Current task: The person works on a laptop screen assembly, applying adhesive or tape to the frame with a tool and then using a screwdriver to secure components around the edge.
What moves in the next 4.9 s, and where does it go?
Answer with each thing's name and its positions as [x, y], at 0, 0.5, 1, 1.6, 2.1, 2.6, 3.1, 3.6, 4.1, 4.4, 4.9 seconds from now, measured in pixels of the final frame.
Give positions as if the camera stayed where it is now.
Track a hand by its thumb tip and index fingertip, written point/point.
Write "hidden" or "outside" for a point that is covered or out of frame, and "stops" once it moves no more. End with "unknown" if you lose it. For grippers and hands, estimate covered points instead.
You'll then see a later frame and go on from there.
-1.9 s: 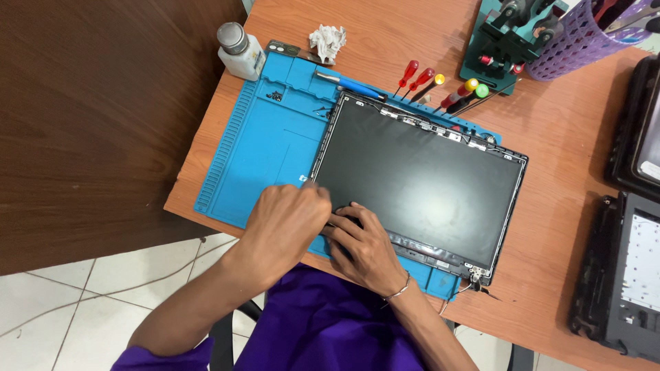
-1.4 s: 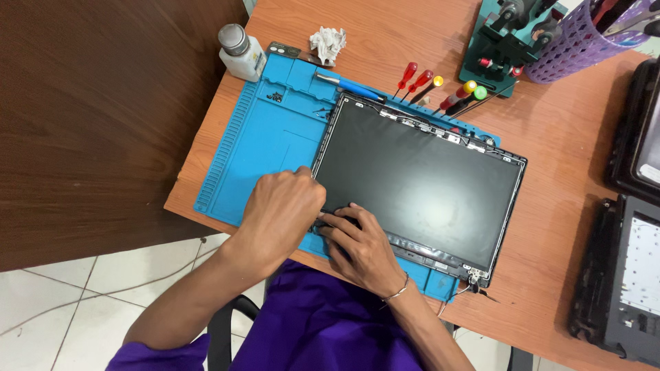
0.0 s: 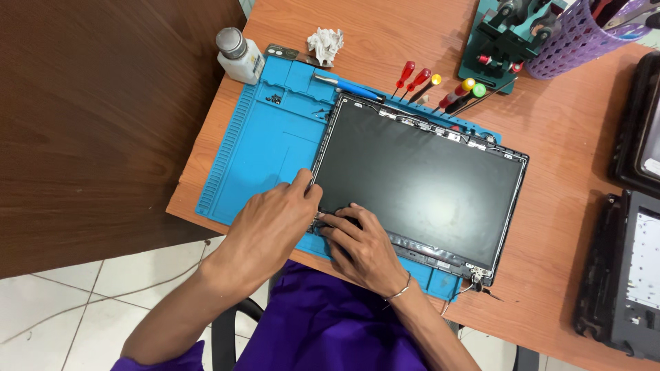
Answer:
lime-green screwdriver: hidden hidden [281, 191] [232, 132] [210, 164] [215, 163] [238, 141] [249, 131] [250, 133] [267, 136] [302, 132]
left hand: [286, 218]/[296, 207] [287, 214]/[291, 209] [283, 195]/[265, 193] [222, 142]/[215, 143] [201, 174]/[198, 178] [207, 174]/[204, 182] [228, 150]/[225, 151] [239, 141]/[236, 144] [239, 142]/[234, 143] [263, 148]/[257, 155] [302, 143]/[309, 152]
right hand: [333, 245]/[325, 230] [333, 244]/[326, 231] [330, 233]/[326, 221] [300, 160]/[294, 139] [288, 160]/[281, 141] [285, 157]/[278, 139] [292, 146]/[282, 121] [296, 145]/[283, 123] [297, 145]/[286, 116] [325, 154]/[323, 125] [505, 205]/[524, 185]

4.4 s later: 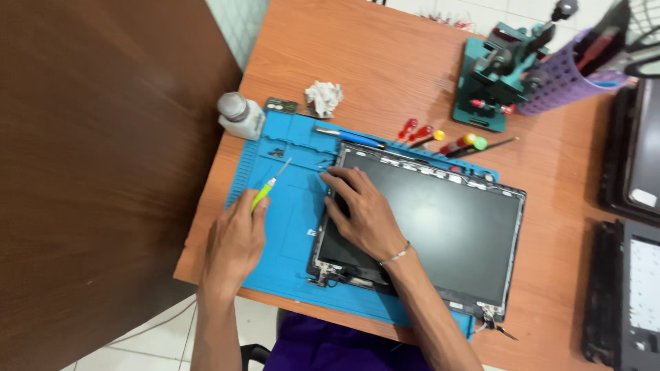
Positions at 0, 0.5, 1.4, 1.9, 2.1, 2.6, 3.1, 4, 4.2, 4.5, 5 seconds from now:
laptop screen assembly: [418, 229] [418, 229] [420, 230] [421, 230] [409, 226] [406, 227] [407, 225] [405, 225] [404, 226] [403, 232] [406, 240]
lime-green screwdriver: [268, 187] [304, 182] [298, 183] [301, 183] [304, 176] [332, 125] [326, 115] [320, 116] [320, 115] [327, 116] [336, 122]
blue-handled metal tool: [358, 138] [358, 138] [358, 138] [358, 138] [358, 138] [353, 137] [350, 134] [346, 133] [345, 131] [348, 135] [356, 142]
left hand: [266, 201]/[259, 206] [305, 195]/[311, 200] [301, 196]/[315, 203] [304, 196]/[316, 203] [308, 186]/[313, 190] [327, 134]/[327, 126] [327, 127]/[325, 121] [323, 128]/[324, 116] [322, 129]/[322, 116] [326, 133]/[326, 122] [335, 136]/[335, 128]
right hand: [328, 203]/[324, 175] [507, 242]/[523, 221] [510, 258]/[522, 229] [510, 258]/[520, 229] [511, 257]/[519, 229] [520, 221]/[525, 201] [517, 222]/[524, 201] [507, 226]/[513, 203] [506, 231]/[512, 207] [507, 237]/[509, 213] [511, 240]/[513, 219]

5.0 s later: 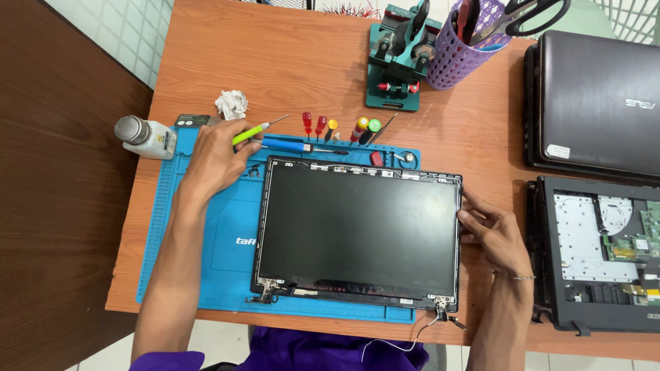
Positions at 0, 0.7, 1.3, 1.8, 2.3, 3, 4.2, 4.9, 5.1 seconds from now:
laptop screen assembly: [358, 233] [355, 230] [357, 231] [359, 233] [372, 231] [394, 231] [407, 229] stops
lime-green screwdriver: [257, 130] [279, 129] [266, 128] [242, 175] [250, 182] [268, 187] [281, 200] [291, 200] [290, 199]
blue-handled metal tool: [284, 145] [304, 146] stops
left hand: [259, 144]/[258, 136] [283, 145]/[281, 137] [271, 143]/[267, 133] [251, 176]/[255, 185] [262, 183]/[272, 196] [284, 187]/[292, 201] [295, 197]/[301, 213] [303, 197]/[309, 211] [303, 197]/[308, 210]
right hand: [459, 213]/[461, 191] [457, 213]/[459, 190] [459, 215]/[460, 191] [460, 215]/[461, 190] [472, 216]/[474, 191] [494, 211]/[500, 191] [503, 215]/[508, 194] stops

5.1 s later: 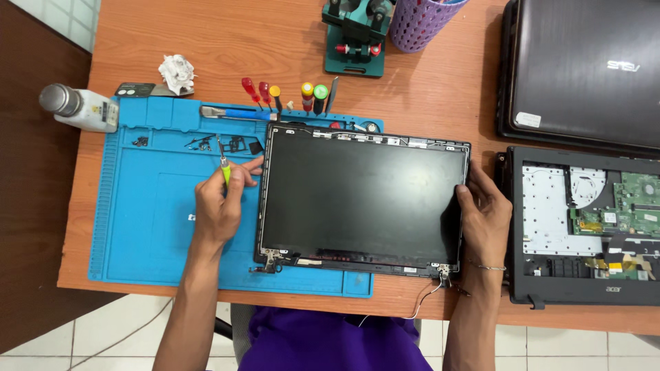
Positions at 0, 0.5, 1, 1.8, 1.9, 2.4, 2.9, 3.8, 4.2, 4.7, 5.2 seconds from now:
lime-green screwdriver: [226, 169] [220, 167] [237, 156] [257, 121] [259, 119] [265, 121] hidden hidden hidden hidden hidden
left hand: [238, 167]/[249, 181] [233, 163]/[248, 173] [229, 161]/[232, 164] [252, 124]/[243, 122] [253, 122]/[246, 120] [245, 124]/[252, 119] [273, 134]/[273, 128] [288, 125]/[283, 116] [281, 124]/[278, 117] [274, 122]/[276, 111] [283, 127]/[281, 122]
right hand: [458, 187]/[472, 162] [441, 196]/[467, 163] [348, 198]/[350, 148] [288, 184]/[287, 141] [288, 184]/[287, 141] [288, 187]/[286, 142] [292, 194]/[286, 146] [295, 198]/[291, 156] [297, 198]/[290, 154] [292, 163]/[308, 123] [291, 161]/[309, 125]

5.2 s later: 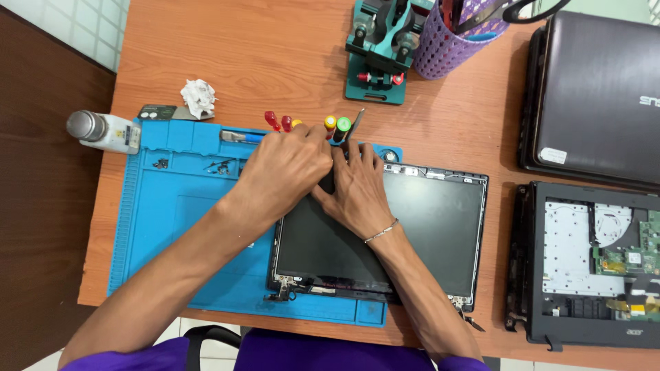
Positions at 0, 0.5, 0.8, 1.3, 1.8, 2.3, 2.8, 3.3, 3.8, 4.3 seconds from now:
laptop screen assembly: [377, 226] [377, 226] [377, 226] [377, 226] [377, 226] [377, 226] [377, 226] [375, 233] [372, 250] [374, 254]
left hand: [307, 158]/[306, 153] [317, 161]/[314, 160] [313, 158]/[311, 159] [313, 155]/[314, 150] [316, 152]/[316, 149] [305, 156]/[310, 143] [307, 154]/[306, 155] [297, 168]/[303, 151] [278, 187]/[287, 168] [282, 198]/[287, 187]
right hand: [313, 189]/[332, 153] [310, 187]/[331, 145] [310, 187]/[331, 148] [312, 187]/[328, 137] [308, 187]/[327, 132] [308, 186]/[326, 137] [303, 186]/[328, 145] [302, 188]/[325, 144] [302, 198]/[316, 163] [302, 209]/[310, 172]

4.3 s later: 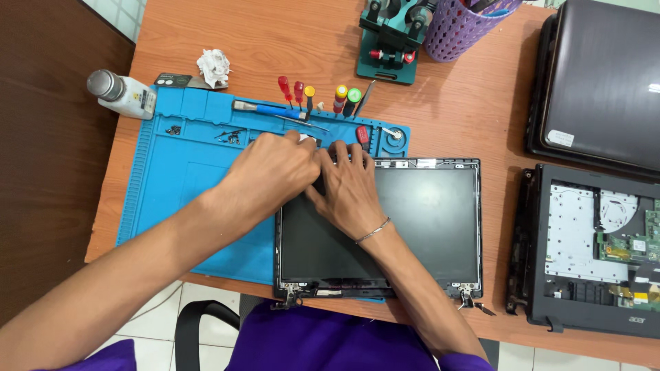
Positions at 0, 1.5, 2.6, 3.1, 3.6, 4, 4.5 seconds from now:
left hand: [290, 173]/[295, 163] [307, 164]/[304, 159] [304, 158]/[303, 155] [305, 163]/[307, 157] [297, 156]/[297, 150] [298, 174]/[298, 167] [304, 158]/[309, 148]

